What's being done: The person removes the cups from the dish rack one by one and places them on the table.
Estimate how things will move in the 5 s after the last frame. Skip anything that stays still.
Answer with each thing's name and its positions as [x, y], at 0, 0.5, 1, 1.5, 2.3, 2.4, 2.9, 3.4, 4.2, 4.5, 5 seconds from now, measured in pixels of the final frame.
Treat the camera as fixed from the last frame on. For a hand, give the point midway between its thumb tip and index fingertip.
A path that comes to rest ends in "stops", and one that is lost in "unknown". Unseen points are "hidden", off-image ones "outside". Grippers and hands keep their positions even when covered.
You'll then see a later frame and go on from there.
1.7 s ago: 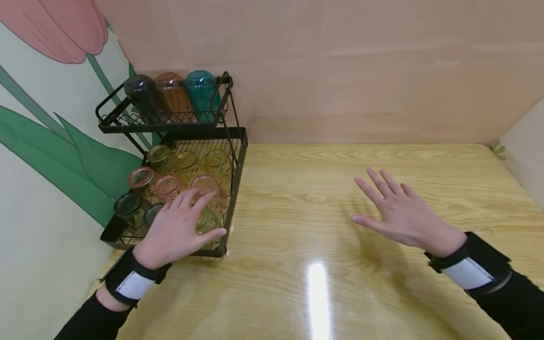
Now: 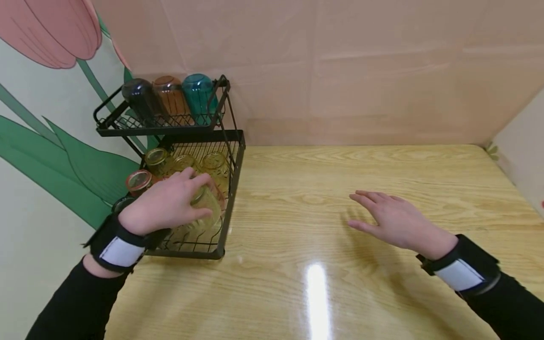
green glass cup: [205, 206] [254, 186] [301, 188] [306, 191] [307, 170] [306, 169] [293, 172] [293, 173] stops
left hand: [227, 203] [274, 183] [318, 185] [323, 189] [277, 213] [273, 212] [264, 211] [262, 212] [232, 186] [232, 189] [235, 193]
right hand: [364, 209] [335, 185] [326, 173] [324, 177] [316, 160] [311, 161] [297, 165] [296, 165] [341, 170] [352, 190] [355, 196]

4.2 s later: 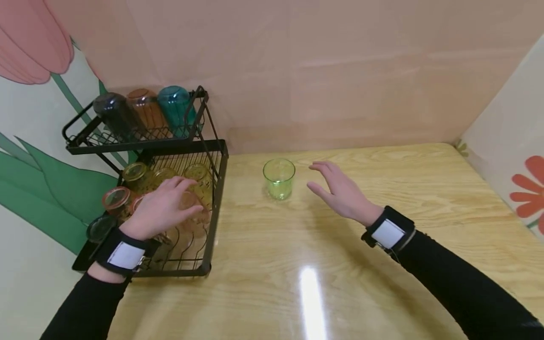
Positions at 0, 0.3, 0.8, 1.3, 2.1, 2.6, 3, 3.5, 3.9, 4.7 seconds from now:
pink glass cup: [192, 208] [192, 208] [190, 211] [191, 210] [188, 209] [178, 201] [207, 189] [274, 184] [294, 191] [298, 218]
left hand: [213, 196] [214, 200] [218, 203] [218, 208] [214, 207] [203, 197] [230, 187] [291, 182] [314, 191] [294, 223]
right hand: [323, 175] [334, 193] [338, 200] [335, 201] [335, 200] [335, 200] [331, 195] [329, 170] [321, 177] [311, 203]

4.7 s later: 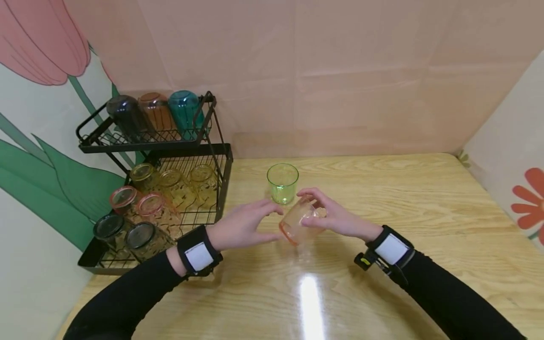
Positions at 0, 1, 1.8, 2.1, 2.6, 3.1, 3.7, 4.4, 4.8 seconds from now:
pink glass cup: [300, 221] [322, 183] [314, 184] stops
left hand: [296, 226] [249, 213] [245, 214] [238, 206] unknown
right hand: [313, 207] [324, 179] [315, 178] [317, 175] [340, 183] [353, 197] unknown

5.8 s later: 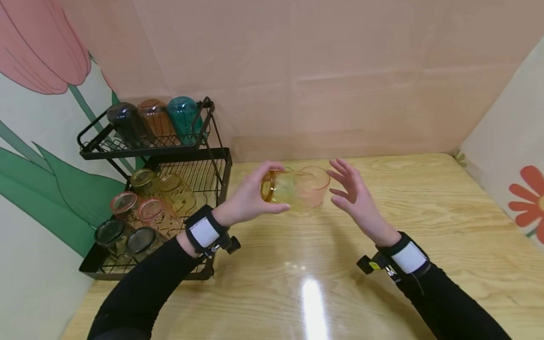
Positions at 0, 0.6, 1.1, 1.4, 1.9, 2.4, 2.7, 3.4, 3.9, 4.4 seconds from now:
yellow glass cup: [286, 189] [304, 195] [306, 203] [323, 214] [355, 192] [351, 187] [350, 186] [345, 187] stops
left hand: [301, 189] [318, 197] [314, 206] [297, 220] [270, 213] [264, 215] [264, 216] [260, 218] [188, 217] [181, 231]
right hand: [346, 176] [331, 179] [327, 189] [335, 204] [360, 189] [354, 181] [352, 180] [346, 178] [353, 185] [360, 191]

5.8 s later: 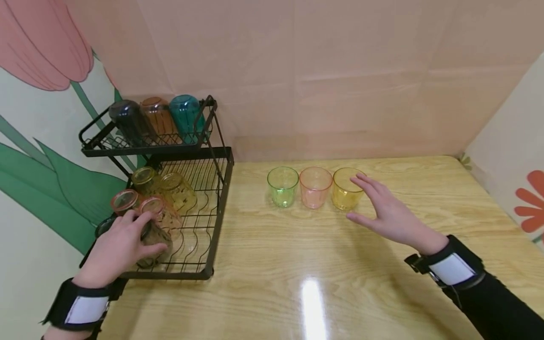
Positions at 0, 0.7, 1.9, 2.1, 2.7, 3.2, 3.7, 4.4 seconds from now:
smoky gray glass cup: [153, 240] [181, 229] [305, 219] [308, 225] [367, 220] [394, 195] [389, 189] [384, 189]
left hand: [175, 232] [206, 222] [323, 217] [321, 226] [281, 228] [252, 219] [243, 219] [246, 221]
right hand: [363, 196] [351, 200] [331, 202] [329, 208] [378, 209] [397, 187] [389, 182] [384, 181]

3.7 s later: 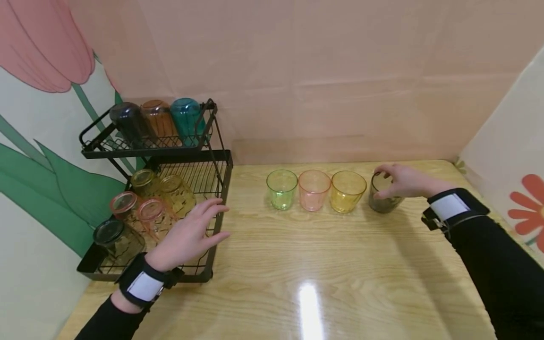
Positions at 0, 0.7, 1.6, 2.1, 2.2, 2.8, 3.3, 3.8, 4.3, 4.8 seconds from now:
pink glass cup: [158, 218] [158, 218] [158, 218] [158, 218] [158, 218] [162, 218] [162, 216] [150, 206] [173, 203] [240, 205]
left hand: [243, 221] [246, 223] [189, 190] [188, 198] [188, 201] [182, 212] [183, 216] [168, 205] [190, 200] [251, 196]
right hand: [386, 185] [381, 184] [365, 206] [355, 218] [354, 217] [347, 216] [349, 217] [347, 218] [347, 210] [332, 191]

